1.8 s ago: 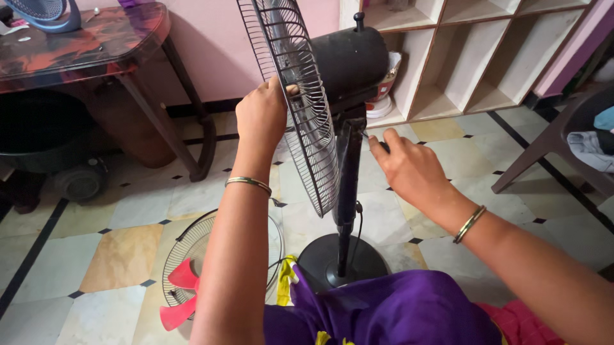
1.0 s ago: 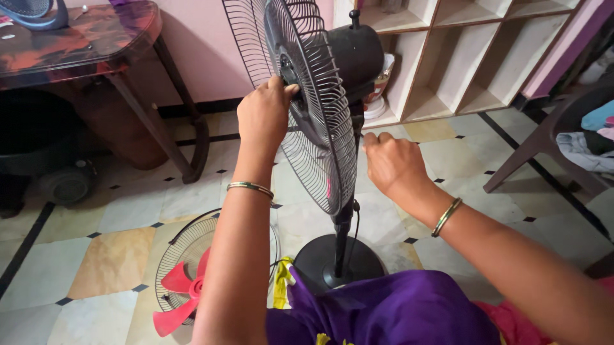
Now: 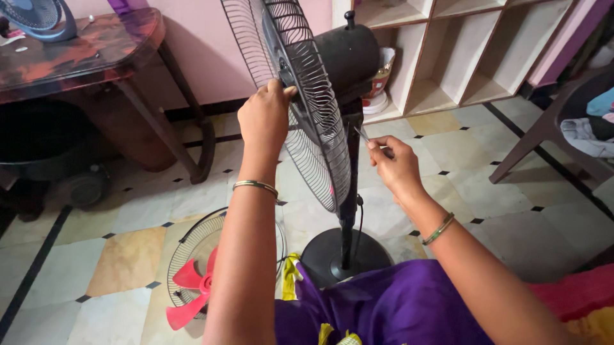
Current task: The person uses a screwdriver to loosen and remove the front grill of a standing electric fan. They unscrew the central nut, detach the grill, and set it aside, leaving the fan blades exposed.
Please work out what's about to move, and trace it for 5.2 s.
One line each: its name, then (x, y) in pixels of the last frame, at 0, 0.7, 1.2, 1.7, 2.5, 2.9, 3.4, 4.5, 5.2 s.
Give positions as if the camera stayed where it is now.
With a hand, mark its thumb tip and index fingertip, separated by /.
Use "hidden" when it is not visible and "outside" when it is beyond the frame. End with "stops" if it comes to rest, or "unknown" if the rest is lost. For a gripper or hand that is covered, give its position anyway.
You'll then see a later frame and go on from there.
black-handled screwdriver: (378, 147) (383, 143) (371, 141) (367, 138) (377, 134) (376, 147) (381, 154) (379, 139) (372, 137)
right hand: (369, 145)/(367, 149) (391, 154)/(376, 136) (388, 159)/(378, 135) (378, 150)/(377, 141) (374, 130)/(374, 136) (379, 139)/(371, 146) (375, 156)/(380, 149) (383, 149)/(375, 140) (385, 152)/(383, 138)

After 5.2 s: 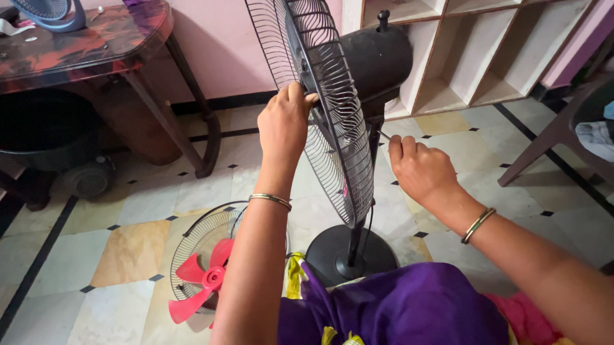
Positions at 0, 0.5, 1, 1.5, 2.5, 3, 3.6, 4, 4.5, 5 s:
black-handled screwdriver: (390, 139) (397, 143) (396, 148) (400, 140) (395, 141) (397, 145) (399, 148) (403, 147) (393, 144) (396, 144)
right hand: (403, 155)/(402, 140) (392, 142)/(393, 152) (398, 143)/(387, 155) (405, 151)/(400, 139) (401, 155)/(398, 144) (397, 151)/(398, 144) (397, 147)/(393, 146) (399, 149)/(400, 143) stops

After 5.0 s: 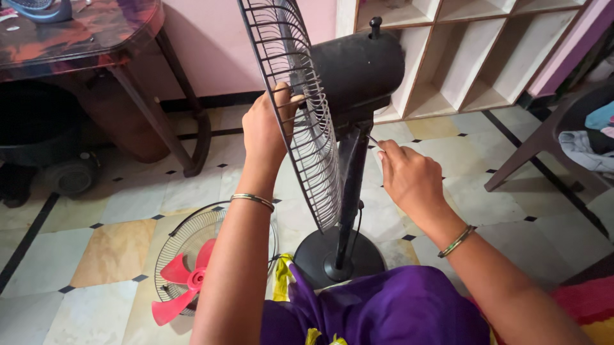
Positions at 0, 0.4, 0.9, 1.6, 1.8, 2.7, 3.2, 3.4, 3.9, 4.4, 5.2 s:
black pedestal fan: (343, 123) (344, 122) (341, 120) (341, 124) (343, 121) (340, 119) (340, 119) (340, 119) (340, 119) (339, 119) (331, 117)
black-handled screwdriver: (380, 146) (373, 142) (384, 149) (390, 159) (389, 150) (376, 141) stops
left hand: (300, 97)/(284, 98) (300, 98)/(285, 101) (301, 90)/(283, 97) (299, 95)/(282, 98) (299, 95)/(283, 94) (298, 93)/(279, 97) (299, 92)/(281, 95) (299, 93)/(281, 96) (297, 93)/(281, 96) (298, 92)/(281, 95) (275, 85)/(273, 83)
right hand: (381, 155)/(382, 147) (382, 160)/(378, 144) (383, 141)/(378, 140) (388, 165)/(386, 152) (393, 160)/(386, 146) (380, 153)/(376, 140) (380, 153)/(376, 140) (381, 149)/(377, 140) (380, 151)/(376, 142) (381, 149)/(376, 140) (375, 141)/(371, 133)

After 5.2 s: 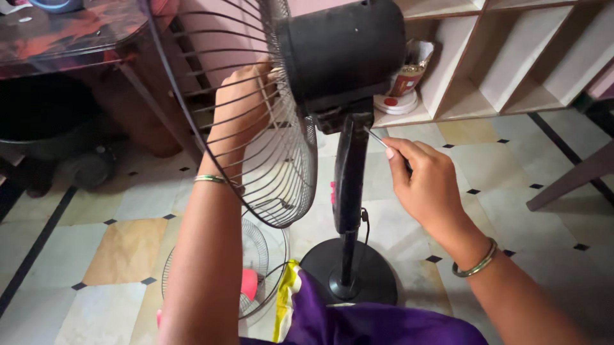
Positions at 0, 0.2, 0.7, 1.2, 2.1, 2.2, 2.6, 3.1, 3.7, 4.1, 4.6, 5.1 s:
black pedestal fan: (340, 117) (341, 117) (341, 113) (340, 109) (340, 100) (342, 99) (341, 106) (342, 109) (344, 108) (348, 105) (364, 104) (363, 107)
black-handled screwdriver: (391, 149) (390, 149) (391, 144) (381, 138) (379, 135) (377, 137) (385, 141) (390, 140) (382, 141) (376, 131) (388, 133) (398, 135)
left hand: (275, 78)/(273, 75) (277, 73)/(273, 71) (284, 65)/(274, 75) (286, 62)/(276, 71) (285, 64)/(272, 73) (288, 63)/(274, 72) (288, 66)/(277, 71) (290, 72)/(276, 78) (290, 70)/(278, 78) (293, 69)/(285, 70) (321, 63)/(301, 70) (320, 66)/(299, 73)
right hand: (391, 150)/(386, 140) (387, 148)/(384, 138) (392, 145)/(387, 134) (381, 143)/(380, 133) (380, 128)/(369, 133) (383, 131)/(368, 134) (380, 146)/(388, 139) (391, 151)/(379, 133) (389, 155)/(379, 132) (387, 151)/(382, 125) (399, 138)/(398, 131) (402, 127)/(397, 129)

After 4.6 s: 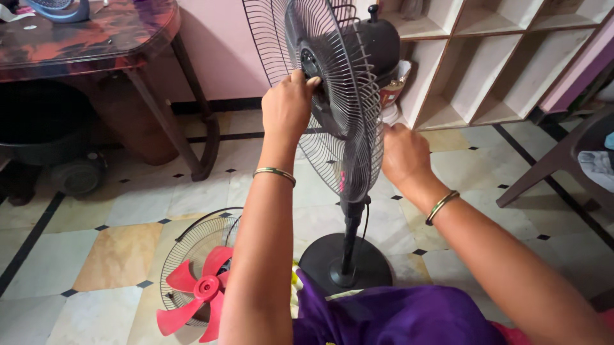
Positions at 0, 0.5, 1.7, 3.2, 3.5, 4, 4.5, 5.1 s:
black-handled screwdriver: (377, 139) (385, 141) (389, 141) (389, 138) (385, 138) (388, 143) stops
left hand: (317, 78)/(299, 85) (316, 81)/(298, 88) (303, 90)/(292, 91) (312, 90)/(296, 96) (314, 89)/(295, 95) (312, 93)/(296, 100) (310, 97)/(300, 95) (312, 99)/(298, 103)
right hand: (387, 142)/(385, 136) (388, 134)/(383, 135) (392, 155)/(384, 140) (385, 135)/(383, 148) (384, 140)/(388, 141) (388, 151)/(394, 150) stops

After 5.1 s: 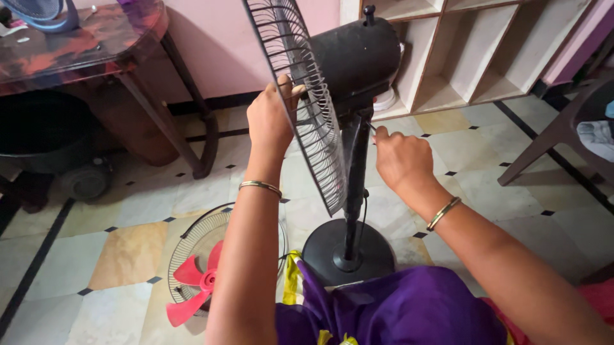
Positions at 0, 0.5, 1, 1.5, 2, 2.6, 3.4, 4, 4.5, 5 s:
black pedestal fan: (345, 109) (346, 112) (348, 116) (356, 121) (360, 124) (347, 120) (347, 121) (349, 120) (342, 121) (320, 115)
black-handled screwdriver: (376, 131) (374, 129) (382, 143) (466, 190) (510, 163) (418, 220) (434, 236) (447, 183) hidden hidden
left hand: (299, 87)/(285, 92) (307, 89)/(289, 94) (307, 93)/(289, 99) (330, 111)/(307, 118) (329, 121)/(322, 125) (303, 113)/(296, 117) (300, 122)/(293, 125) (300, 119)/(291, 124) (304, 125)/(293, 133) (317, 120)/(304, 130)
right hand: (378, 139)/(385, 140) (376, 133)/(380, 138) (382, 141)/(375, 155) (433, 201)/(453, 162) (482, 159)/(485, 143) (379, 208)/(416, 172) (407, 221)/(434, 183) (421, 173)/(431, 148) (340, 159)/(354, 135) (328, 146)/(325, 139)

